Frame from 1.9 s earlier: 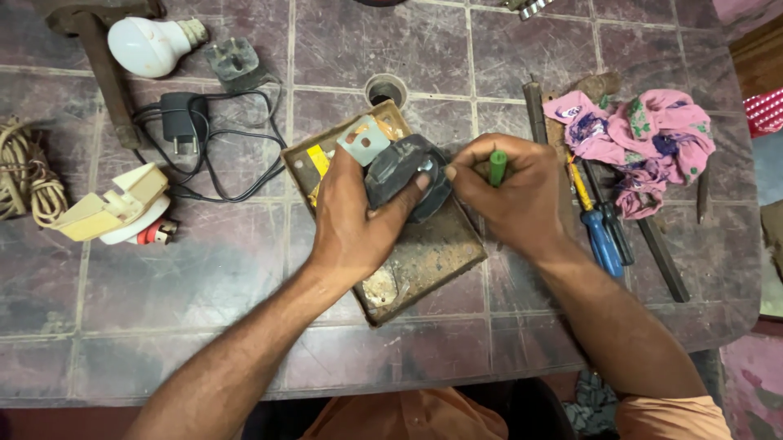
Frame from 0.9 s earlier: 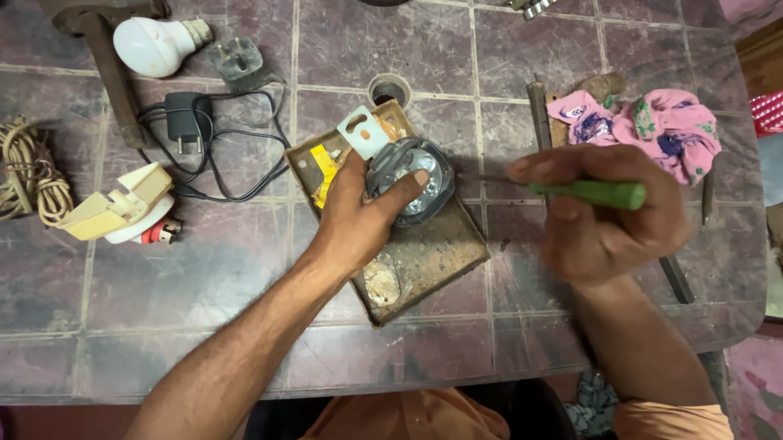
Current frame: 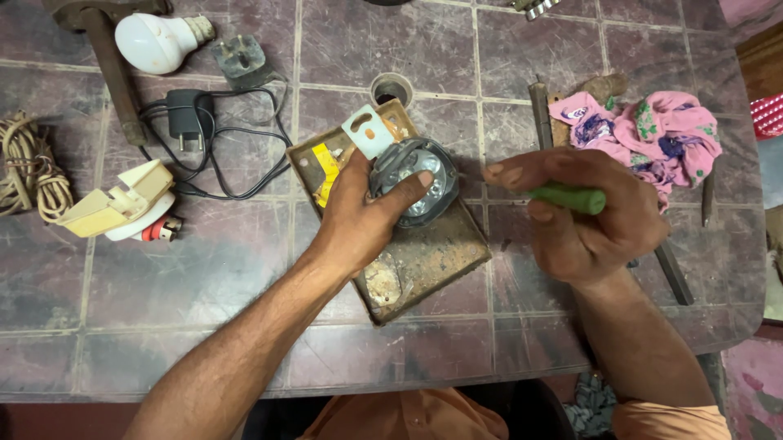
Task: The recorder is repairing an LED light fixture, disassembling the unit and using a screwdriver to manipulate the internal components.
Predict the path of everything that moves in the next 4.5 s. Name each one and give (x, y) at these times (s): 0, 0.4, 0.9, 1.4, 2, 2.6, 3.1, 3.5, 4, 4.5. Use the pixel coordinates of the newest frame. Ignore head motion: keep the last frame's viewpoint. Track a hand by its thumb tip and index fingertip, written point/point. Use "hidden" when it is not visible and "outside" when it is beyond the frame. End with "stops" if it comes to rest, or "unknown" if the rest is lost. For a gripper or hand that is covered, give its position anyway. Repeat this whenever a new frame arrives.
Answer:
round black LED light with metal bracket: (412, 180) (415, 183) (412, 185) (416, 190) (419, 190) (419, 191) (418, 190) (418, 188) (425, 200) (427, 201)
green-handled screwdriver: (551, 194) (533, 190) (512, 196) (519, 194) (516, 191) (518, 192) (636, 135) (540, 156) (565, 168) (509, 188)
left hand: (426, 179)/(407, 149) (427, 183)/(407, 150) (424, 184)/(405, 154) (429, 191)/(405, 159) (432, 191)/(406, 159) (432, 191)/(410, 160) (432, 191)/(408, 159) (430, 189)/(410, 149) (441, 206)/(421, 175) (442, 207)/(424, 171)
right hand: (547, 179)/(552, 157) (522, 189)/(560, 156) (530, 194)/(553, 171) (532, 206)/(546, 174) (518, 208)/(539, 175) (529, 183)/(541, 166) (592, 131)/(593, 123) (531, 173)/(529, 162) (501, 188)/(503, 176) (463, 173)/(460, 165)

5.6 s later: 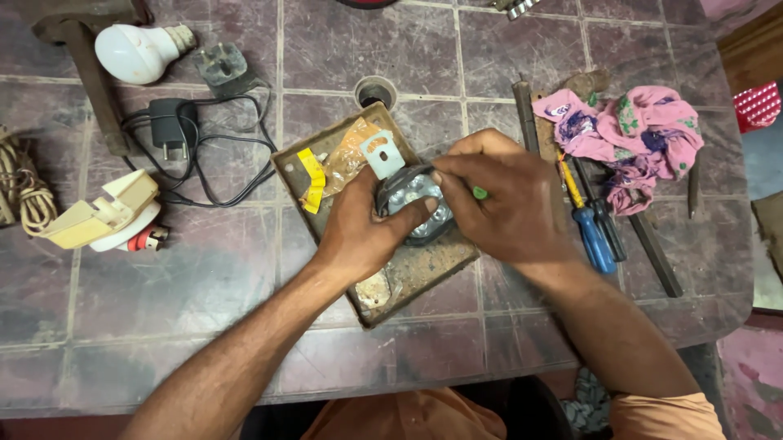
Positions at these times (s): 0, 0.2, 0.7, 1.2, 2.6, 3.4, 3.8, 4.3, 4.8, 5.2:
round black LED light with metal bracket: (414, 202) (413, 201) (415, 204) (424, 216) stops
green-handled screwdriver: (480, 193) (478, 196) (507, 149) (551, 157) (512, 180) (494, 180) (504, 174) (506, 184) (514, 183) (504, 192)
left hand: (430, 205)/(411, 175) (429, 205)/(410, 177) (428, 209)/(414, 178) (435, 220)/(423, 189) (437, 221)/(424, 190) (438, 223)/(422, 195) stops
right hand: (437, 173)/(438, 163) (435, 174)/(434, 160) (473, 147)/(466, 142) (567, 152)/(584, 119) (530, 176)/(536, 141) (491, 178)/(530, 149) (523, 168)/(541, 148) (520, 181)/(544, 154) (518, 180)/(558, 159) (527, 186)/(531, 167)

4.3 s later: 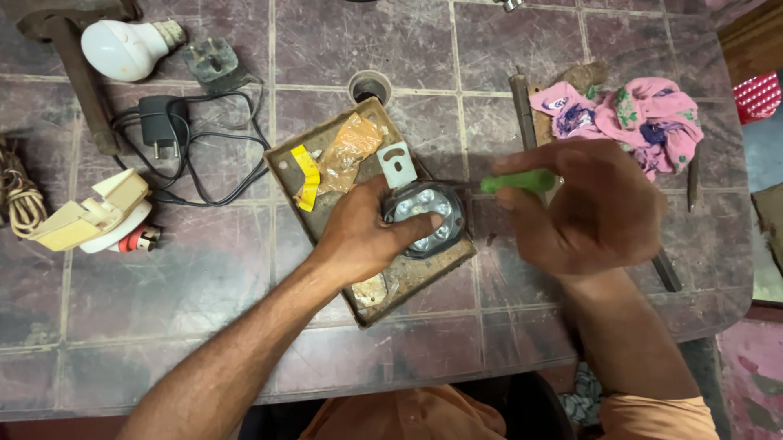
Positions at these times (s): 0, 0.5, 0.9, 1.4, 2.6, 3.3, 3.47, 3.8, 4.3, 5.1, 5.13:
round black LED light with metal bracket: (422, 218) (423, 219) (424, 217) (403, 194) (422, 224) (420, 226) (421, 226) (421, 226) (411, 217) (438, 228) (439, 228)
green-handled screwdriver: (505, 182) (513, 181) (502, 190) (663, 82) (463, 202) (463, 207) (469, 200) (470, 208) (438, 221) (578, 168) (562, 172)
left hand: (435, 225)/(417, 194) (435, 227)/(421, 194) (436, 223)/(416, 193) (408, 204)/(415, 171) (417, 229)/(418, 191) (420, 240)/(417, 200) (421, 241)/(420, 199) (416, 236)/(418, 199) (414, 225)/(413, 193) (424, 226)/(430, 213) (424, 227)/(430, 212)
right hand: (519, 179)/(544, 152) (517, 178)/(559, 156) (526, 185)/(531, 165) (632, 85)/(647, 75) (449, 200)/(455, 193) (440, 204)/(446, 200) (444, 208)/(441, 201) (446, 208)/(436, 204) (429, 196)/(424, 185) (601, 169)/(625, 130) (587, 173)/(605, 135)

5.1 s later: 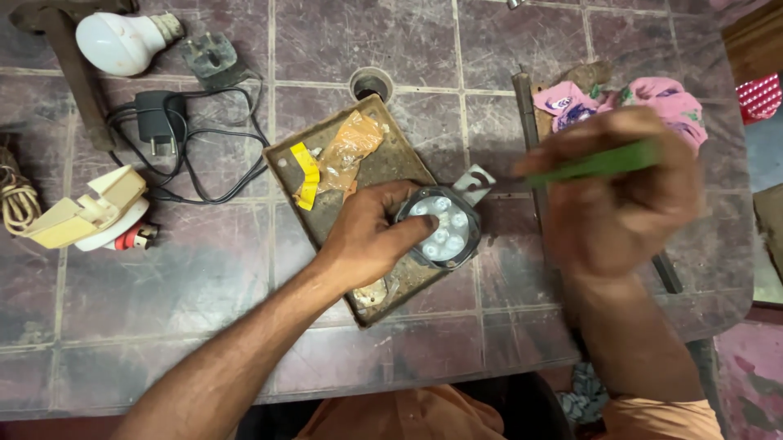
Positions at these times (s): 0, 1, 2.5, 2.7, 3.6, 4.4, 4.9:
green-handled screwdriver: (571, 170) (498, 191) (489, 205) (490, 205) (492, 201) (486, 208) (482, 205)
left hand: (426, 224)/(433, 209) (430, 230)/(433, 211) (428, 237)/(437, 215) stops
right hand: (597, 171)/(617, 132) (505, 181)/(529, 149) (475, 196)/(501, 190) (525, 201)/(530, 172) (517, 207)/(528, 175) (515, 225)/(522, 188) (491, 218)/(508, 185)

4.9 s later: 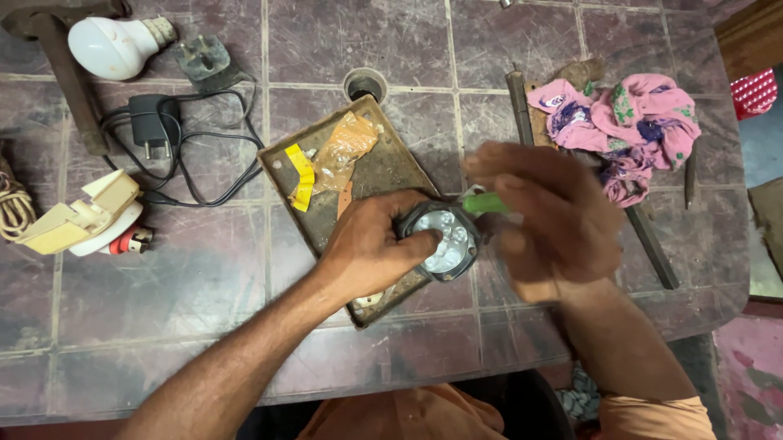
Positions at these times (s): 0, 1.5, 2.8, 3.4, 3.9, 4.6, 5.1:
round black LED light with metal bracket: (439, 240) (410, 184) (417, 206) (418, 206) (420, 202) (416, 212) (413, 223)
green-handled screwdriver: (480, 203) (542, 207) (449, 165) (436, 169) (435, 172) (430, 190) (507, 96)
left hand: (427, 239)/(438, 215) (408, 203)/(401, 158) (405, 200)/(406, 168) (407, 196)/(405, 175) (407, 190)/(407, 167) (400, 198)/(404, 170) (401, 206)/(411, 178)
right hand: (489, 216)/(505, 183) (536, 222)/(525, 204) (440, 179)/(425, 165) (443, 171)/(411, 155) (440, 170)/(402, 140) (426, 189)/(402, 168) (484, 120)/(466, 101)

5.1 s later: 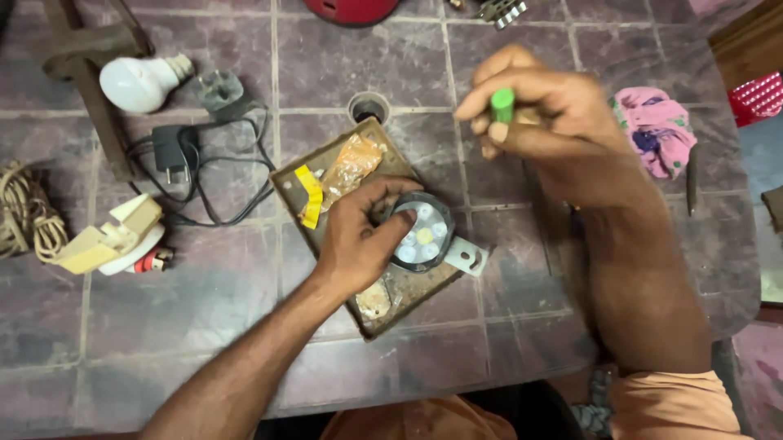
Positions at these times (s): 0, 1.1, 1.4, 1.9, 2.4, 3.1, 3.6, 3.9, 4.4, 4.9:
green-handled screwdriver: (502, 110) (438, 164) (438, 165) (444, 163) (442, 165) (439, 171) (436, 173) (435, 168) (434, 170) (439, 180)
right hand: (482, 133)/(464, 117) (426, 173)/(426, 148) (430, 171)/(430, 150) (440, 171)/(438, 156) (435, 172)/(424, 141) (443, 168)/(426, 148) (442, 169)/(430, 152) (417, 179)/(432, 136) (433, 178)/(434, 142) (410, 185)/(423, 141)

